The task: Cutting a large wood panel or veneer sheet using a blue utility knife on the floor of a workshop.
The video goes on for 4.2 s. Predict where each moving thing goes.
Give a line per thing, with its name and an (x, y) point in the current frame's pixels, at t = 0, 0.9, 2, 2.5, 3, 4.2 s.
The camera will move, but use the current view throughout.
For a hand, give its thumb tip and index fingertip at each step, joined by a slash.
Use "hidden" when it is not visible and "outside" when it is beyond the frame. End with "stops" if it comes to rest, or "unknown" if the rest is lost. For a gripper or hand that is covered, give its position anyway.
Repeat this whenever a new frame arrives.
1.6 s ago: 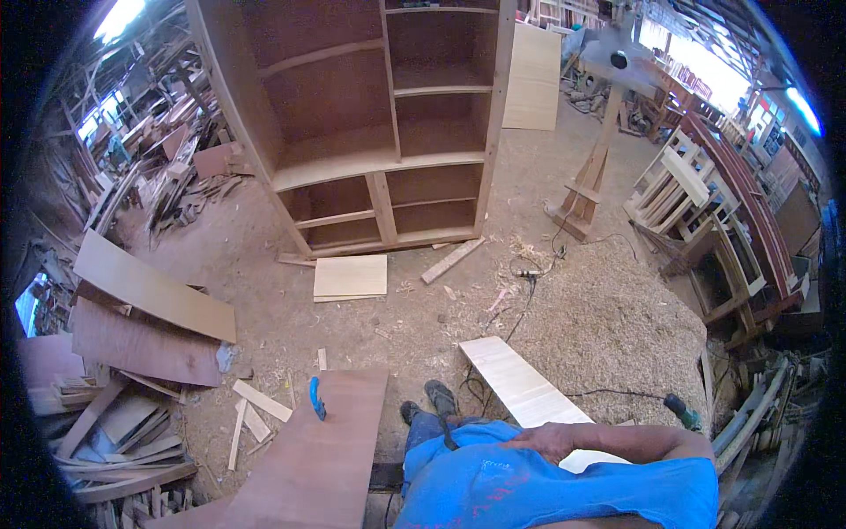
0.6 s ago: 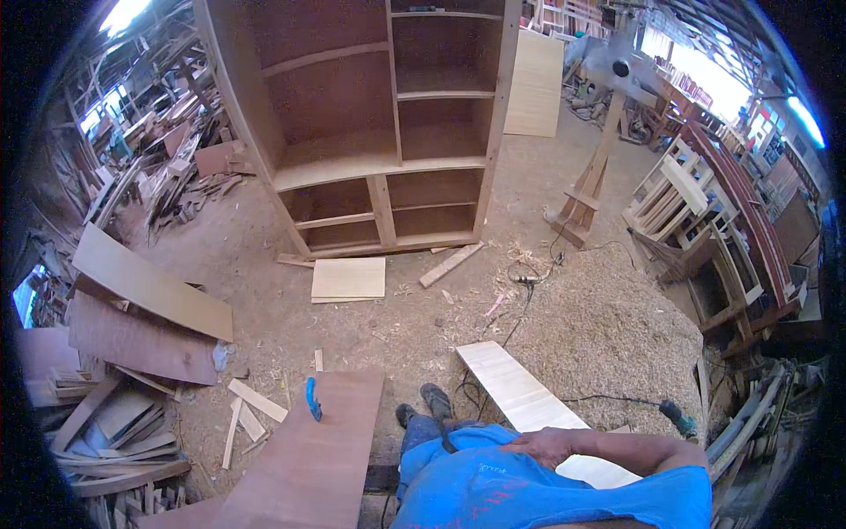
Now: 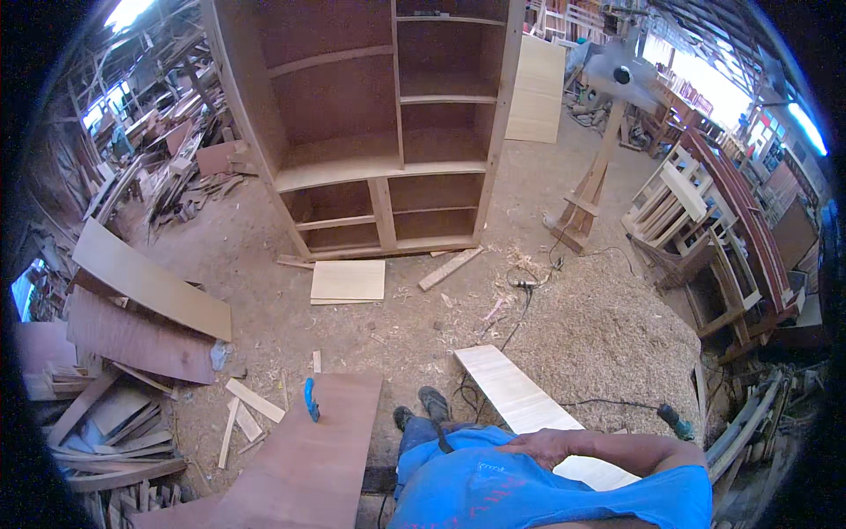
left hand: (246, 527)/outside (247, 526)/outside (246, 474)/(216, 478) stops
right hand: (532, 483)/(494, 448) (534, 482)/(495, 448) (519, 481)/(491, 457) stops

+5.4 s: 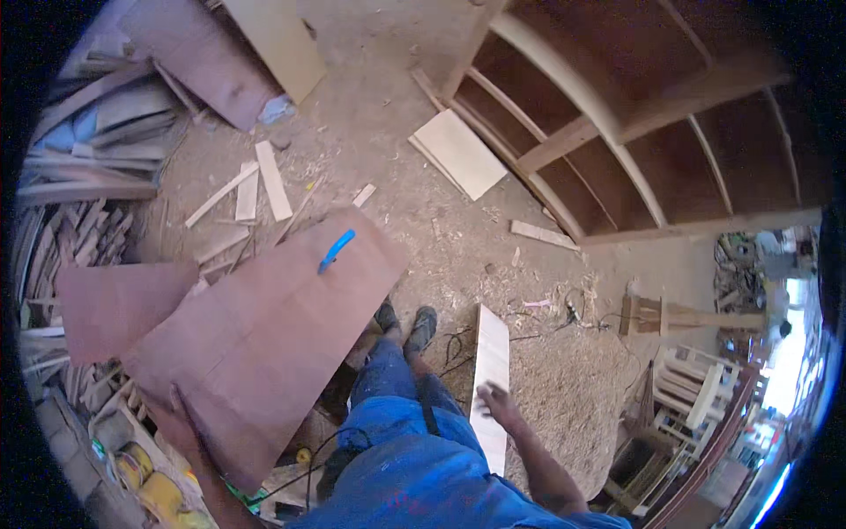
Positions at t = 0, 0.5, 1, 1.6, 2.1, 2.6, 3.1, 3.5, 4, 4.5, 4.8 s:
blue-handled hand saw: (333, 253) (333, 253) (333, 253) (333, 253) (333, 253) (333, 253) (333, 253) (329, 262) (334, 263) (372, 216) (334, 257)
left hand: (172, 390)/(139, 389) (179, 398)/(146, 399) (187, 399)/(153, 412) (250, 330)/(223, 354) (258, 324)/(233, 348) (250, 330)/(227, 343) (243, 334)/(227, 352) stops
right hand: (475, 404)/(478, 394) (465, 352)/(465, 344) (462, 235)/(459, 231) (497, 151)/(500, 162) (459, 156)/(463, 153) (413, 169)/(390, 169) (351, 195)/(344, 193) (336, 257)/(317, 257) (342, 253)/(331, 254) (382, 202)/(375, 203) (342, 243)/(339, 245)

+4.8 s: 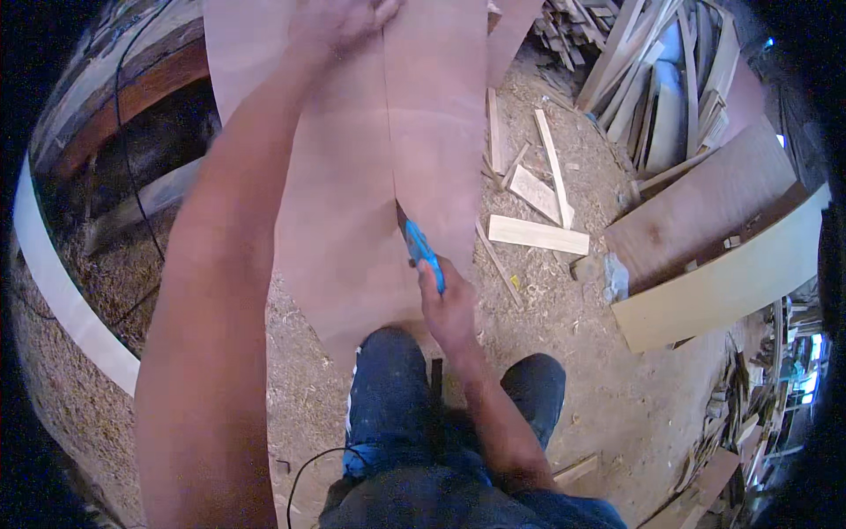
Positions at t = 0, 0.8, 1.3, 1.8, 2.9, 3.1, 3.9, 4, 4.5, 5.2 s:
blue-handled hand saw: (416, 242) (464, 352) (459, 348) (453, 337) (459, 355) (429, 268) (453, 348) (461, 357) (463, 362) (425, 264)
right hand: (431, 274)/(429, 271) (472, 377)/(473, 364) (467, 373)/(470, 358) (456, 367)/(461, 347) (458, 381)/(462, 369) (439, 308)/(442, 299) (457, 378)/(462, 365) (464, 381)/(467, 368) (464, 384)/(469, 369) (435, 306)/(439, 297)

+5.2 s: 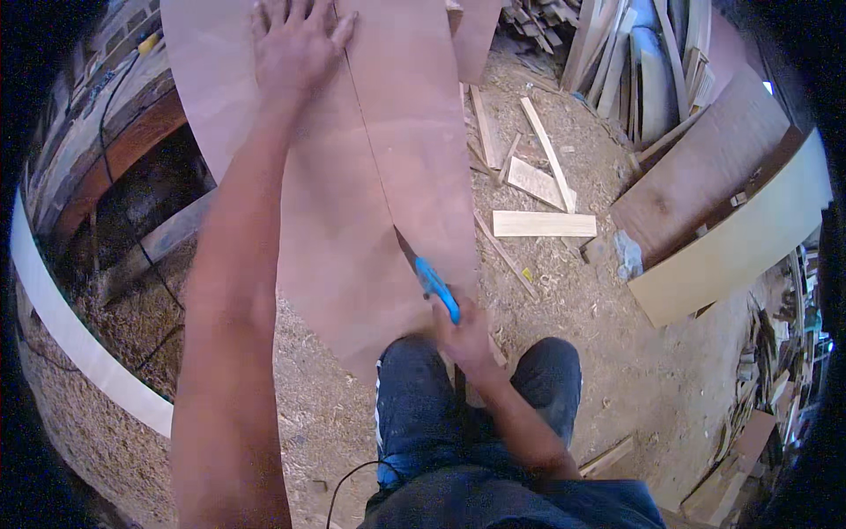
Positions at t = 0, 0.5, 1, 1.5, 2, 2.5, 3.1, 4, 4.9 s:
blue-handled hand saw: (426, 272) (439, 286) (441, 308) (449, 326) (456, 339) (458, 345) (444, 309) (472, 370) (420, 286)
right hand: (443, 312)/(446, 302) (452, 330)/(454, 319) (456, 345)/(459, 333) (462, 359)/(464, 350) (466, 369)/(470, 356) (465, 375)/(469, 361) (457, 349)/(462, 334) (480, 394)/(481, 382) (436, 325)/(440, 313)

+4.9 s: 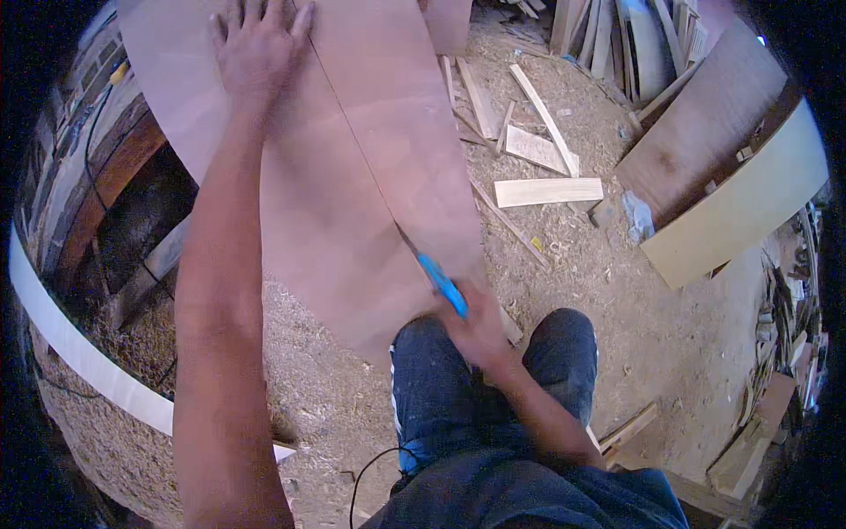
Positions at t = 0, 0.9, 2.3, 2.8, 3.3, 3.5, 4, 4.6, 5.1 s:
blue-handled hand saw: (428, 266) (436, 252) (484, 345) (487, 347) (485, 345) (442, 266) (450, 281) (441, 265) (437, 261)
right hand: (448, 305)/(452, 292) (448, 288)/(454, 278) (498, 367)/(499, 356) (495, 365)/(497, 351) (491, 371)/(495, 354) (457, 305)/(460, 299) (467, 317)/(470, 308) (452, 294)/(455, 290) (451, 297)/(456, 288)

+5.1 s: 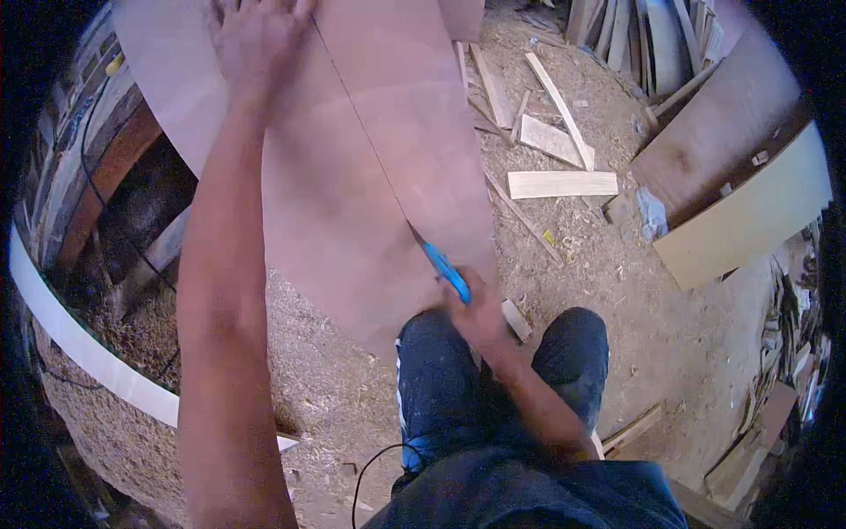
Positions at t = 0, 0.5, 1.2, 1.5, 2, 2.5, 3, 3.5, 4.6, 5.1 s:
blue-handled hand saw: (436, 258) (441, 266) (429, 276) (462, 311) (473, 334) (480, 352) (489, 357) (491, 349) (498, 356) (482, 354)
right hand: (450, 295)/(455, 286) (453, 303)/(459, 296) (449, 308)/(455, 300) (473, 341)/(480, 329) (484, 353)/(487, 345) (490, 367)/(495, 358) (496, 379)/(501, 365) (496, 369)/(502, 363) (500, 377)/(505, 367) (492, 374)/(497, 362)

